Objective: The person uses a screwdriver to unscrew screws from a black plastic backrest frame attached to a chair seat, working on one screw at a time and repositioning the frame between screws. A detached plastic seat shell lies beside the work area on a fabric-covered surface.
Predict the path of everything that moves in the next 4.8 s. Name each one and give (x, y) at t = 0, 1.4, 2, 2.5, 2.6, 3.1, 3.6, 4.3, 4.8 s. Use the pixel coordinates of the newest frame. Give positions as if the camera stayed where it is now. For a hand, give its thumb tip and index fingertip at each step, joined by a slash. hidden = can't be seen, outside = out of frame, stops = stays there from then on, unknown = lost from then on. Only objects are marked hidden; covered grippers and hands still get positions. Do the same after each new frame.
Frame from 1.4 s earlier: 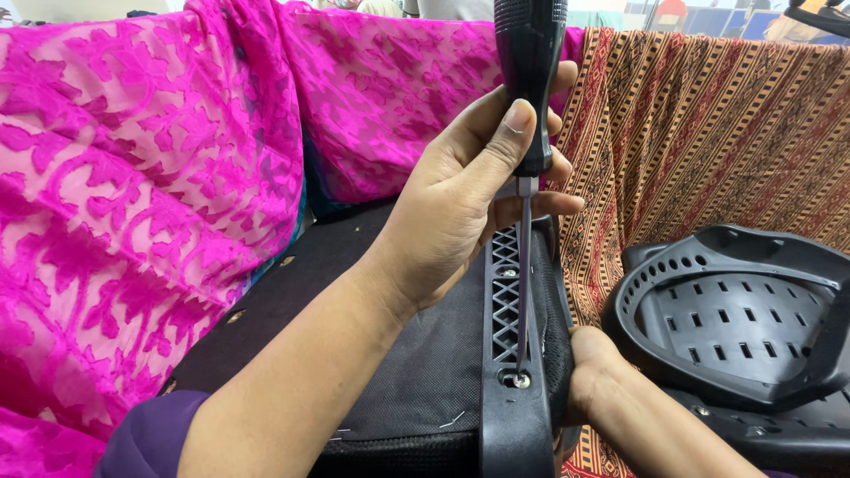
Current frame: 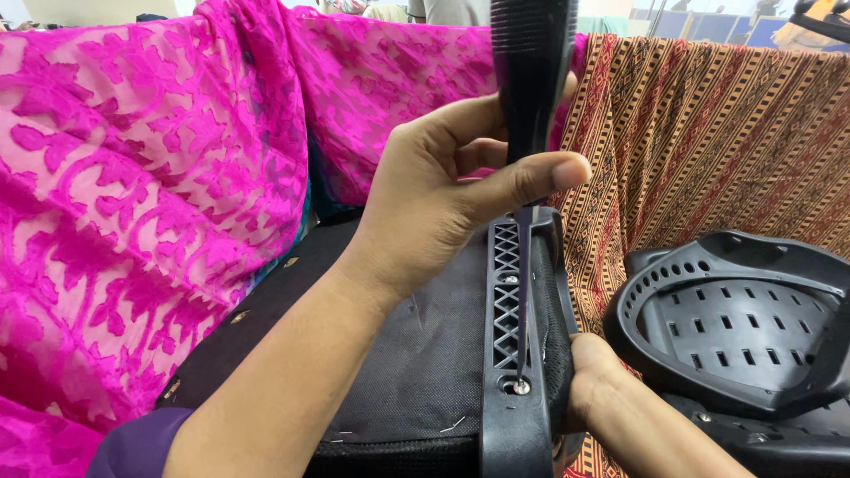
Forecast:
black-handled screwdriver: (529, 143) (481, 147) (568, 147) (476, 141) (479, 147) (530, 147) (512, 157) (491, 150) (484, 151)
left hand: (560, 172)/(561, 85) (502, 124)/(522, 153) (584, 186)/(572, 131) (523, 139)/(523, 158) (521, 166)/(525, 162) (540, 171)/(550, 103) (547, 140)/(540, 168) (535, 154)/(548, 111) (525, 129)/(529, 134)
right hand: (551, 339)/(516, 334) (560, 339)/(524, 336) (553, 348)/(522, 347) (558, 350)/(530, 343) (560, 348)/(534, 340) (566, 341)/(541, 336) (564, 342)/(536, 340) (562, 346)/(532, 342) (564, 343)/(546, 339)

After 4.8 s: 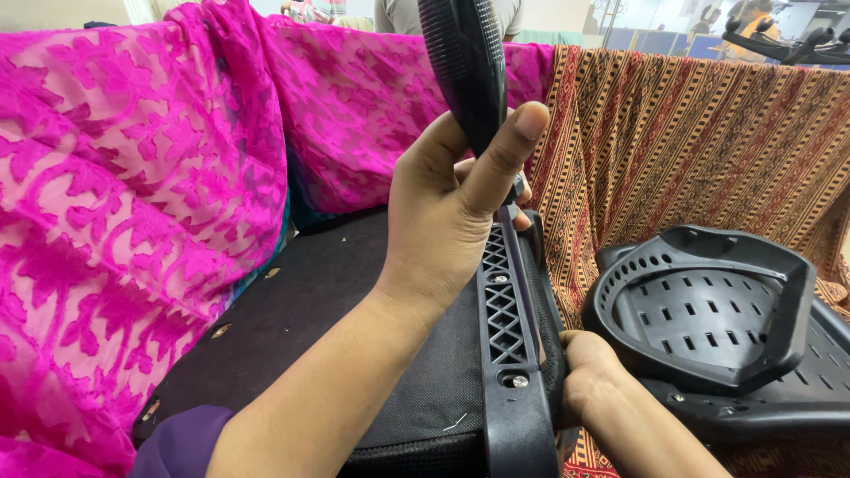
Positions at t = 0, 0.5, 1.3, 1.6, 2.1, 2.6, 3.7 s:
black-handled screwdriver: (489, 151) (485, 151) (451, 141) (463, 144) (475, 144) (491, 149) (483, 150)
left hand: (532, 130)/(527, 136) (515, 138)/(530, 105) (401, 67)/(508, 61) (417, 55)/(531, 71) (427, 47)/(552, 75) (453, 57)/(558, 92) (456, 76)/(531, 105)

